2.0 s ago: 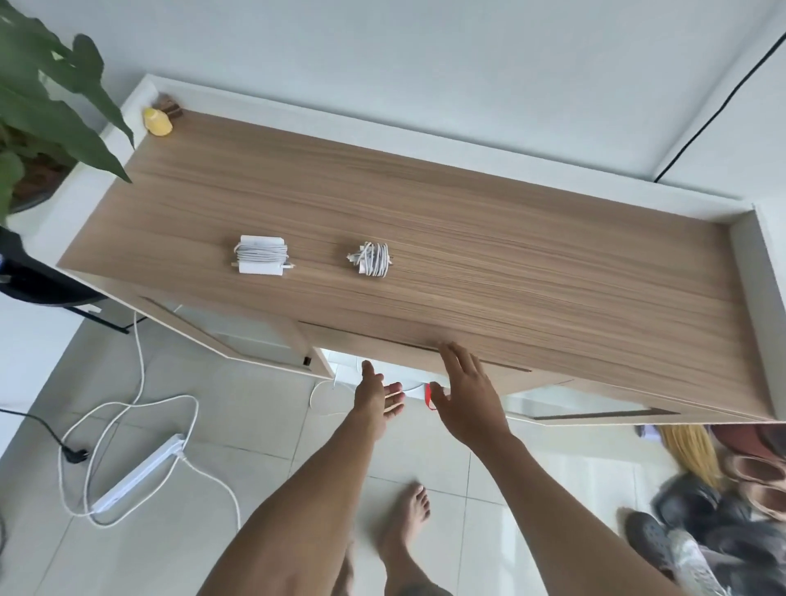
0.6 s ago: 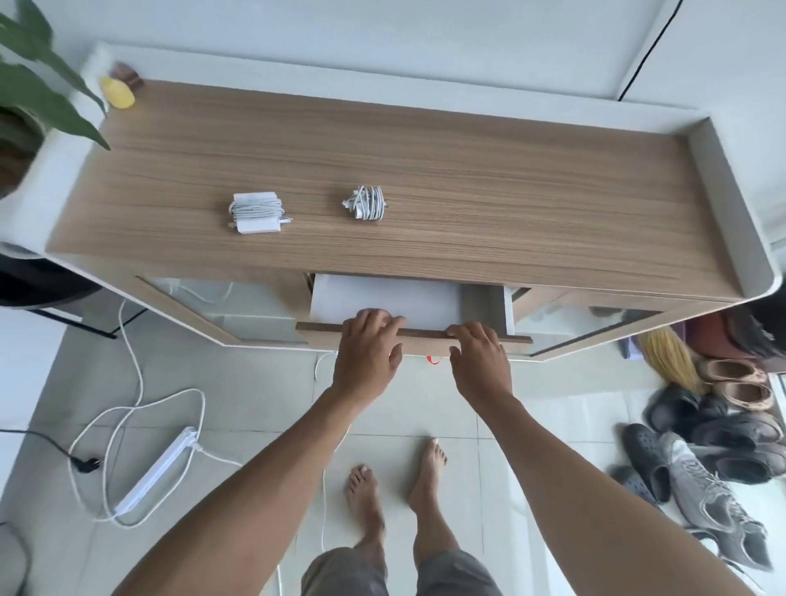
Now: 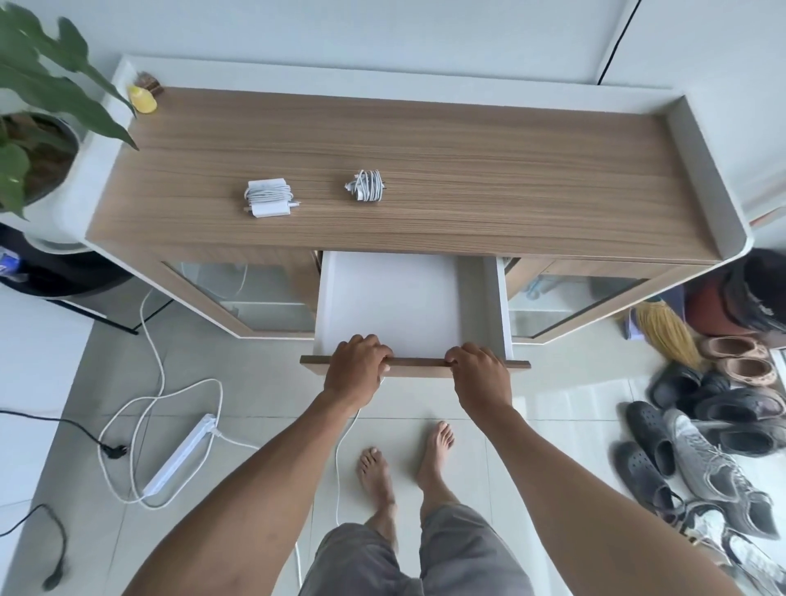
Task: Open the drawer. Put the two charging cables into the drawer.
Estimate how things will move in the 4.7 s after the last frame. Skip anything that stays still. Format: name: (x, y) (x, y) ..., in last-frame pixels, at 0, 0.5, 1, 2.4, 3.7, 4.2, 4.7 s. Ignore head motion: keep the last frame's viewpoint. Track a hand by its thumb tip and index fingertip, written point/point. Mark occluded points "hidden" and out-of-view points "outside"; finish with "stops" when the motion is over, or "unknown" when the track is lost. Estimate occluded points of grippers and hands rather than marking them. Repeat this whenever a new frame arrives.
white rectangular charger with wrapped cable: (269, 197) (269, 197) (269, 197) (276, 198) (385, 278) (382, 301) (375, 291)
small round white charging cable bundle: (366, 187) (366, 187) (366, 187) (360, 183) (463, 277) (436, 303) (416, 290)
left hand: (385, 358)/(391, 353) (373, 342)/(383, 347) (322, 230)/(325, 225) (271, 219)/(270, 183) (391, 295)/(372, 272) (386, 315)/(371, 297) (377, 308)/(372, 284)
right hand: (465, 366)/(449, 360) (452, 348)/(438, 353) (409, 223)/(402, 216) (367, 199)/(360, 166) (458, 294)/(464, 262) (432, 319)/(442, 298) (414, 310)/(421, 291)

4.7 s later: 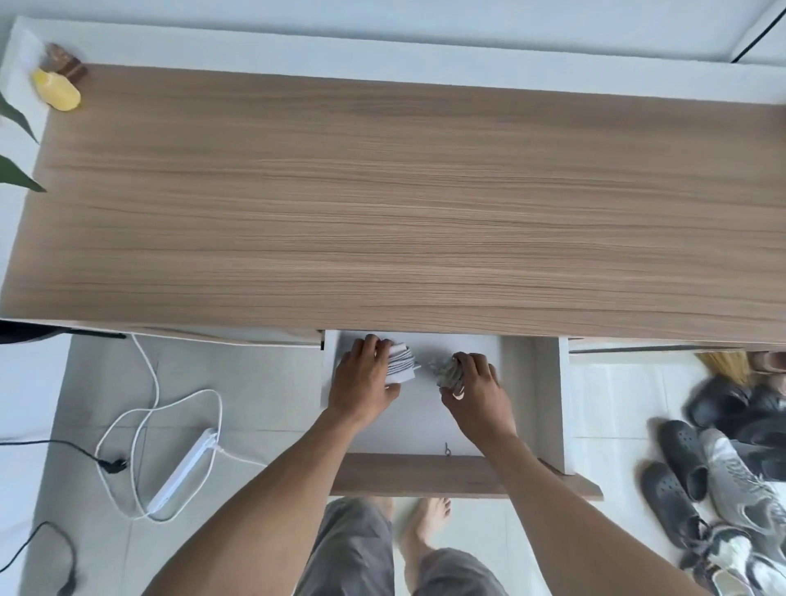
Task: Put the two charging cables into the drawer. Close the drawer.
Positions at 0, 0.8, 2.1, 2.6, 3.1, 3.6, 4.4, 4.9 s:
wood-front drawer with white interior: (442, 415) (442, 415) (454, 437) (452, 401) (450, 366) (433, 339) (449, 347) hidden
left hand: (397, 387)/(390, 350) (409, 397)/(397, 349) (350, 483)/(337, 491) (353, 424)/(349, 430) (367, 355)/(360, 370) (360, 300)/(355, 323) (425, 288)/(421, 311) (402, 277)/(385, 237)
right hand: (446, 392)/(455, 363) (454, 400)/(472, 355) (516, 488)/(506, 491) (513, 434)/(504, 448) (509, 364)/(500, 374) (496, 311)/(492, 328) (507, 290)/(501, 309) (458, 277)/(477, 239)

